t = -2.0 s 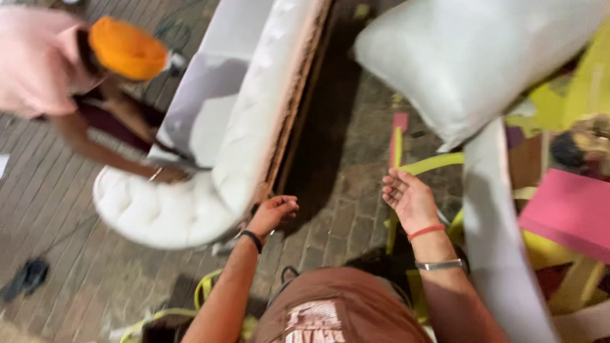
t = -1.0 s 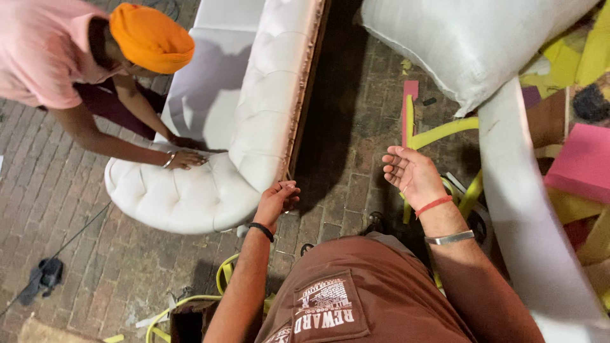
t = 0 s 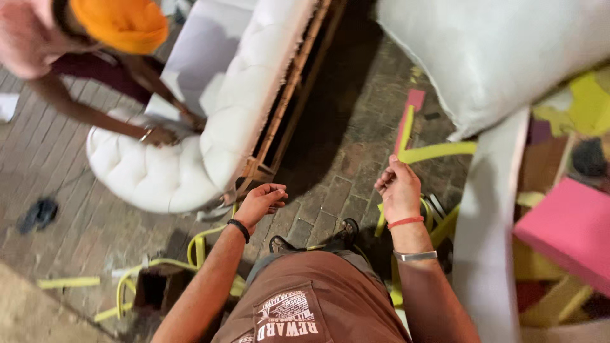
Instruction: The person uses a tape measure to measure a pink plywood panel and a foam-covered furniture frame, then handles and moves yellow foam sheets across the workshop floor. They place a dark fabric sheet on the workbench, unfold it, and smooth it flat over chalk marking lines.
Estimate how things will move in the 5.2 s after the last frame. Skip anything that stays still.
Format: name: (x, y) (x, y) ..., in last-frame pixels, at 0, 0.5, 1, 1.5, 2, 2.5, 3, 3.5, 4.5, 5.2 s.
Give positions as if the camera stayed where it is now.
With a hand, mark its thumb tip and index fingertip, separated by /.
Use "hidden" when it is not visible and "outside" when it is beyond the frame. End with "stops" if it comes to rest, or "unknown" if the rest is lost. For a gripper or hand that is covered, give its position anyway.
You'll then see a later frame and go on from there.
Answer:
left hand: (280, 191)/(284, 189) (202, 217)/(207, 212) (91, 265)/(99, 256) (44, 315)/(51, 305) outside outside outside outside outside outside
right hand: (395, 159)/(394, 170) (272, 161)/(276, 167) (117, 207)/(125, 211) (7, 238)/(17, 243) outside outside outside outside outside outside

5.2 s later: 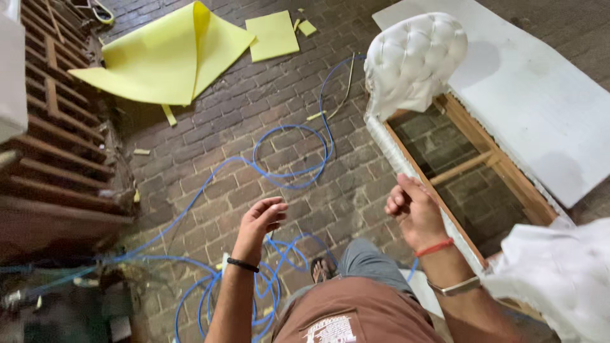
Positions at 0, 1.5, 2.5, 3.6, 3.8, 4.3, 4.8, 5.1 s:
left hand: (276, 207)/(281, 200) outside outside outside outside outside outside outside
right hand: (406, 175)/(407, 190) outside outside outside outside outside outside outside

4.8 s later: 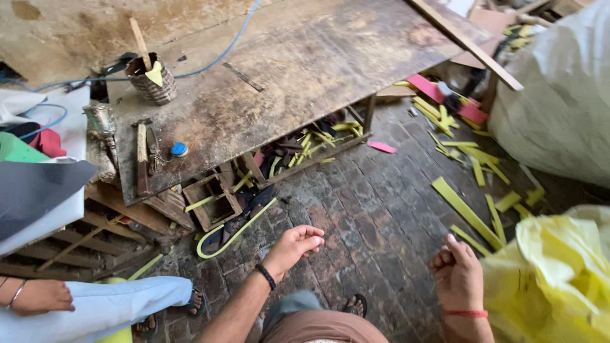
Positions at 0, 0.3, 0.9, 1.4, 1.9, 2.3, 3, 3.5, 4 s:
long flat metal blade: (243, 76) (243, 76) (241, 72) (233, 79) (243, 84) (251, 91) (221, 127) (222, 126) (238, 96)
left hand: (317, 238)/(322, 236) (305, 184)/(310, 182) (271, 107)/(264, 108) (255, 116)/(254, 117) (263, 121)/(258, 120) (268, 128)/(266, 130) (234, 171)/(235, 171) (241, 165)/(241, 165) (250, 136)/(252, 138)
right hand: (452, 239)/(456, 254) (407, 168)/(412, 177) (398, 80)/(396, 83) (339, 37)/(341, 39) (324, 42)/(325, 42) (299, 60)/(304, 61) (277, 91)/(281, 92) (278, 97)/(283, 97) (262, 90)/(265, 92)

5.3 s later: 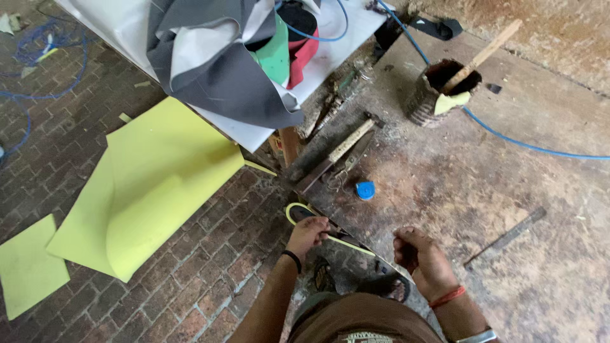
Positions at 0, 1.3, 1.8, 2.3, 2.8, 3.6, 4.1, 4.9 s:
dark gray chalk-marked fabric sheet: (198, 27) (198, 27) outside (226, 6) outside (64, 208) outside outside
left hand: (321, 222)/(326, 221) (169, 170)/(174, 168) (174, 115)/(179, 114) (189, 75)/(183, 68) (174, 60)/(160, 26) (78, 218)/(171, 151) (244, 256)/(256, 264) (444, 335)/(453, 328)
right hand: (405, 231)/(400, 236) (214, 94)/(228, 82) (231, 28)/outside (245, 40)/(255, 33) (191, 29)/(198, 1) (128, 270)/(154, 253) outside outside

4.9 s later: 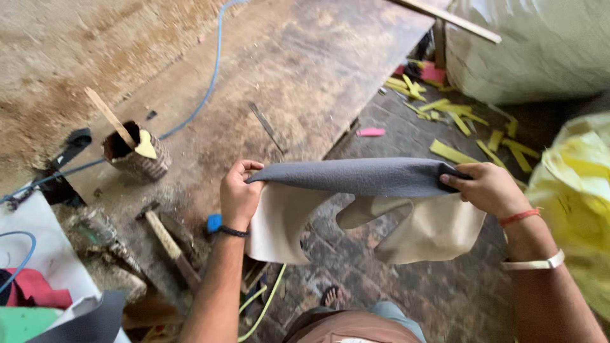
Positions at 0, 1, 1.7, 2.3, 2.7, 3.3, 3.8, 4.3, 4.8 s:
dark gray chalk-marked fabric sheet: (357, 181) outside (313, 51) (315, 43) (314, 52) (313, 55) (313, 58) (312, 63) (311, 58)
left hand: (265, 173)/(261, 167) (234, 17)/(233, 5) (312, 127)/(313, 118) (343, 112)/(324, 106) (335, 98)/(333, 97) (342, 101)/(345, 96) (341, 101)/(344, 96) (343, 114)/(345, 109) (336, 108)/(339, 104)
right hand: (442, 179)/(449, 179) outside (360, 66)/(360, 67) (358, 55)/(344, 47) (354, 48)/(342, 43) (348, 54)/(330, 59) (352, 56)/(331, 62) (346, 58)/(328, 67) (345, 54)/(340, 52)

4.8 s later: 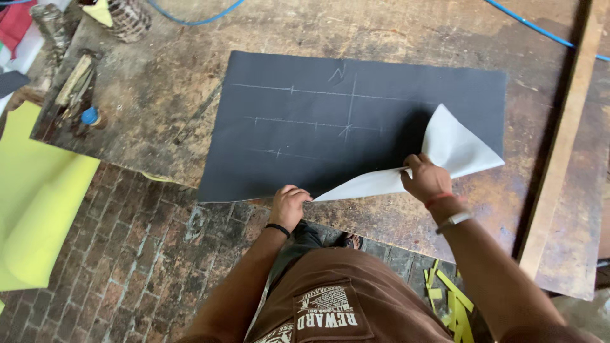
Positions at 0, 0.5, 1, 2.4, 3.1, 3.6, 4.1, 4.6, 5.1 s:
dark gray chalk-marked fabric sheet: (351, 131) (354, 142) (352, 147) stops
left hand: (299, 198)/(308, 199) (278, 211)/(282, 200) (258, 197)/(261, 181) (314, 200)/(307, 167) (282, 147)/(266, 118) (325, 156)/(322, 129) (310, 118)/(304, 95) (344, 149)/(337, 126) (371, 148)/(375, 125)
right hand: (403, 174)/(408, 165) (426, 231)/(430, 222) (407, 239)/(409, 239) (364, 213)/(376, 170) (371, 204)/(384, 171) (371, 200)/(388, 176) (369, 185)/(383, 180) (364, 183)/(379, 181) (367, 179)/(380, 177)

